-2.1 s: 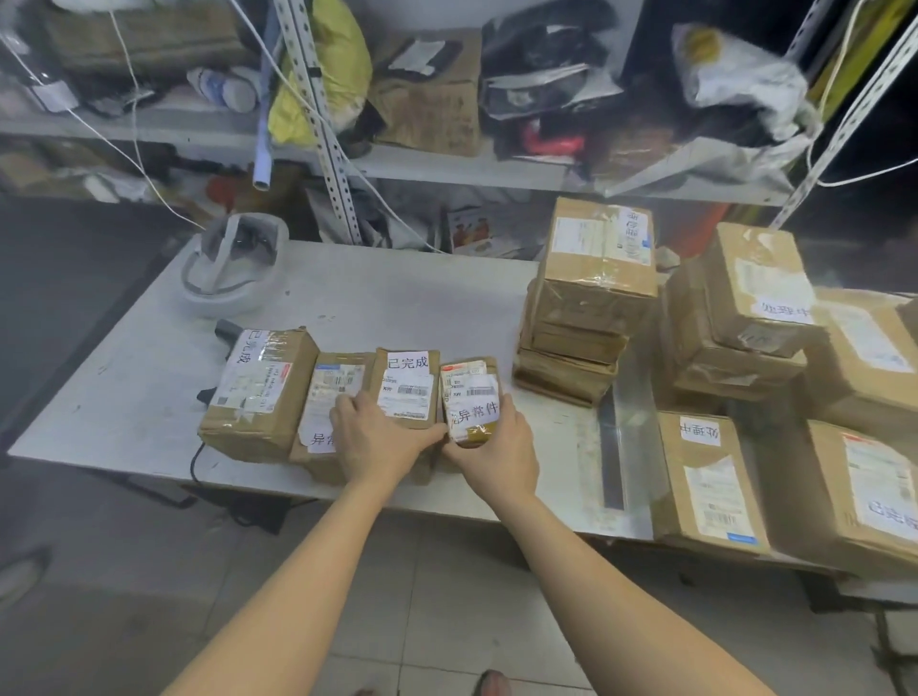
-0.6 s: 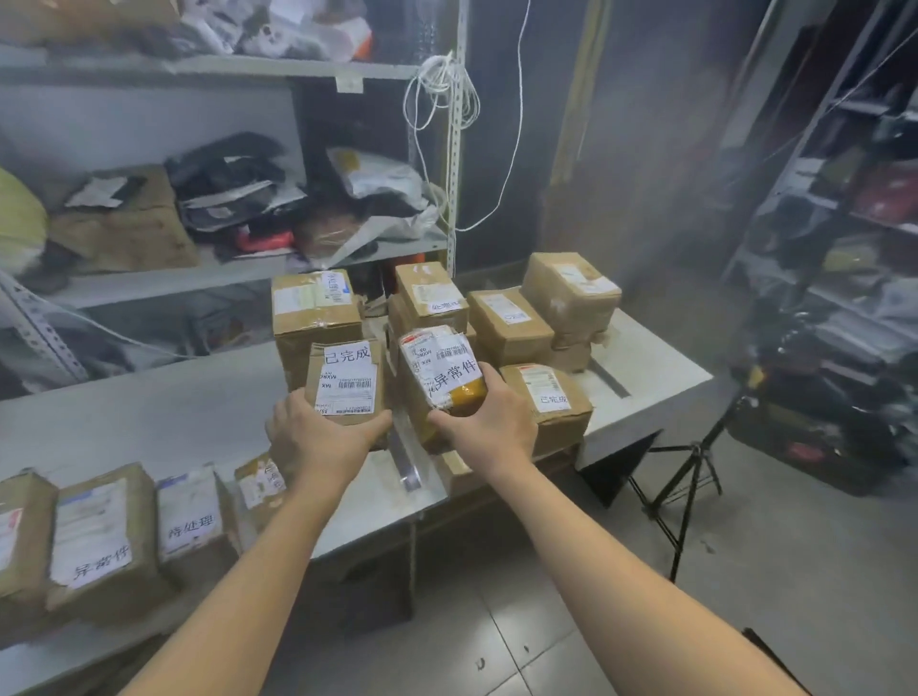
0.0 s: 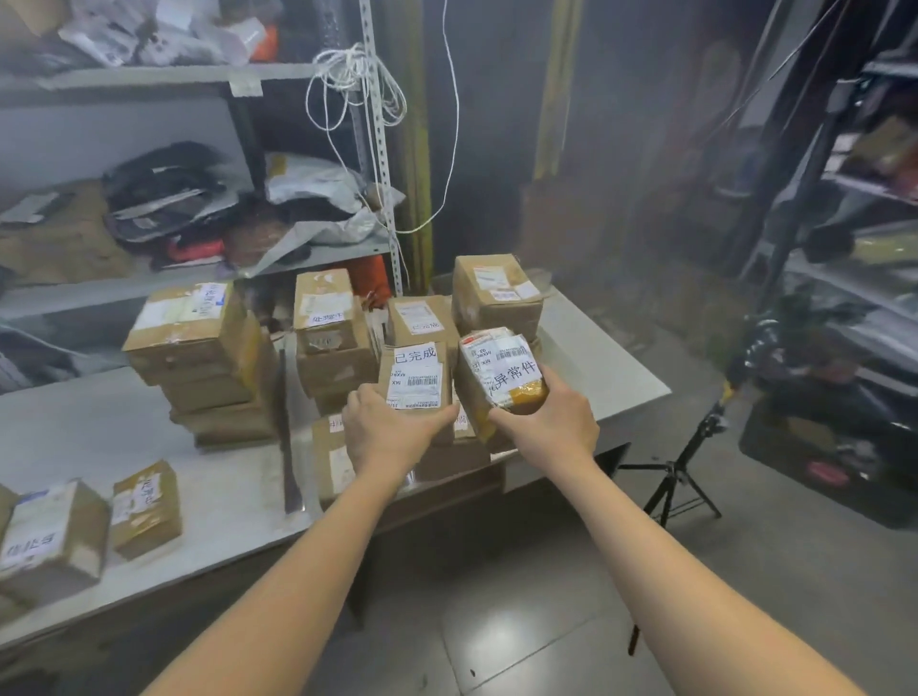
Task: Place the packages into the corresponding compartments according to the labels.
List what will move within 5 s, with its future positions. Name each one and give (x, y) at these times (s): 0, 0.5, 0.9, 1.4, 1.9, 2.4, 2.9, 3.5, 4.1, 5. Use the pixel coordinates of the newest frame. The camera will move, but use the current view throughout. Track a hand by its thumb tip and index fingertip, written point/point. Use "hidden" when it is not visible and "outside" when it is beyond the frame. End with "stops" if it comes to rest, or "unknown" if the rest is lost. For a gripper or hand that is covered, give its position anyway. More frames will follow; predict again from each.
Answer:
small cardboard box labeled 已完成: (416, 382) (457, 386) (452, 376) (451, 375) (458, 390) stops
yellow-taped box labeled 异常件: (499, 373) (534, 373) (524, 384) (527, 387) (522, 399) stops
left hand: (455, 401)/(388, 393) (495, 387)/(435, 391) (498, 375)/(441, 374) (498, 373)/(440, 373) (407, 359)/(347, 345) (91, 495)/(5, 476) outside outside outside outside
right hand: (487, 404)/(521, 370) (532, 389)/(548, 368) (527, 401)/(536, 376) (528, 409)/(542, 378) (473, 343)/(470, 312) (246, 431)/(241, 379) (18, 504)/(30, 448) outside outside outside

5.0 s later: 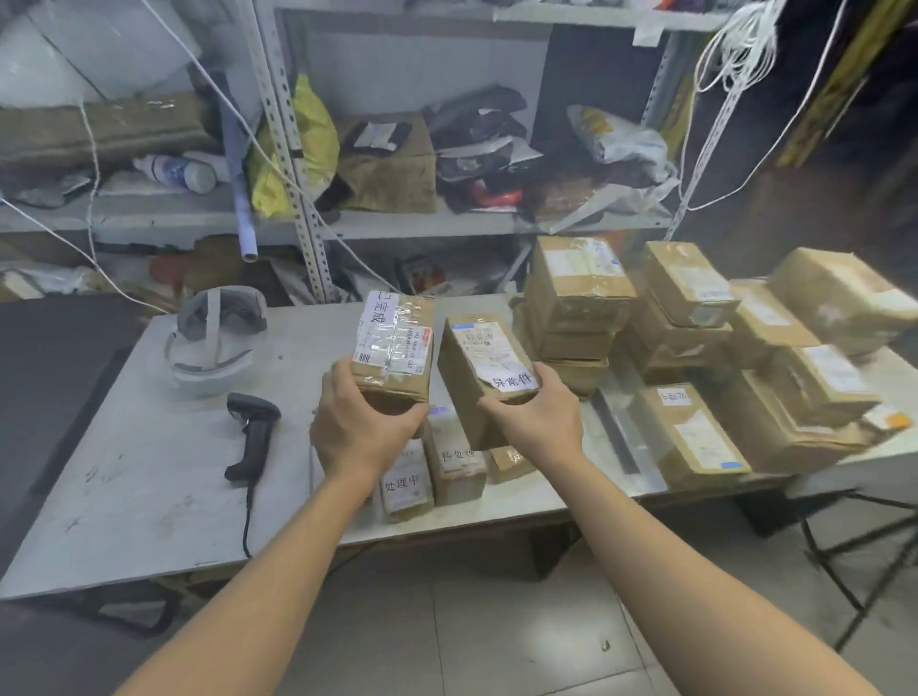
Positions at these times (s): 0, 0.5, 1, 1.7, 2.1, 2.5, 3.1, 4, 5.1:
large clear-taped box labeled 已完成: (393, 346) (647, 320) (847, 306) (872, 316) (867, 327) (865, 326) (877, 330) (872, 343) (872, 343)
long cardboard box labeled 异常件: (488, 370) (765, 349) outside outside outside outside outside outside outside
left hand: (426, 399)/(361, 364) (723, 382)/(649, 341) outside/(854, 312) outside/(891, 324) outside/(894, 329) outside/(885, 319) outside/(894, 314) (913, 317)/(857, 287) (482, 429)/(431, 398)
right hand: (486, 399)/(517, 368) (797, 382)/(817, 355) outside outside outside outside outside outside (566, 405)/(557, 367)

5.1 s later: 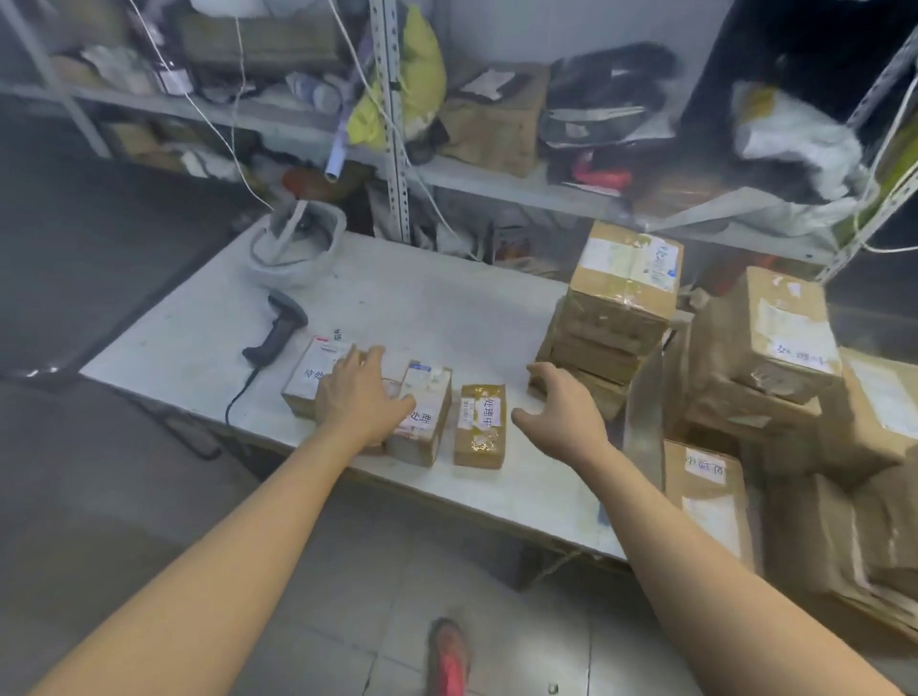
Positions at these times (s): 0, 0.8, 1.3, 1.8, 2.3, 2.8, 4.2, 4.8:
small box with blue-marked 待处理 label: (420, 410) (423, 403) (467, 387) (562, 422) (573, 449) (571, 446) (569, 480) (569, 480)
small yellow-taped box labeled 处理中: (480, 423) (480, 411) (546, 406) (721, 462) (740, 481) (721, 484) (721, 497) (721, 497)
left hand: (411, 393)/(380, 344) (439, 426)/(392, 402) (466, 416)/(431, 385) (587, 466)/(537, 426) (612, 492)/(573, 461) (610, 491)/(559, 461) (260, 327)/(248, 286) (324, 391)/(290, 357)
right hand: (513, 408)/(530, 366) (447, 430)/(489, 418) (504, 437)/(556, 417) (680, 488)/(737, 478) (718, 501)/(760, 494) (693, 501)/(758, 491) (364, 372)/(396, 334) (321, 414)/(383, 410)

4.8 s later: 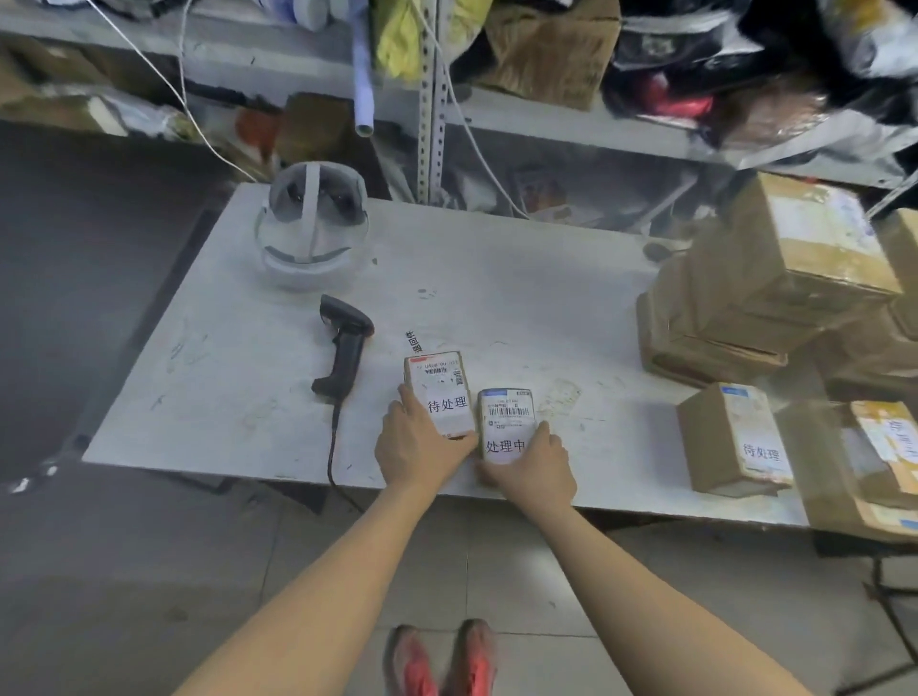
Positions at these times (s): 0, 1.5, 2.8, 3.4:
small box with red-marked 待处理 label: (440, 395) (715, 346) (785, 408) (778, 410)
small box with blue-marked 处理中 label: (506, 426) (865, 420) outside (909, 439)
left hand: (481, 430)/(408, 391) (823, 419)/(752, 354) (891, 463)/(819, 392) (878, 463)/(806, 404)
right hand: (475, 455)/(532, 431) outside outside outside

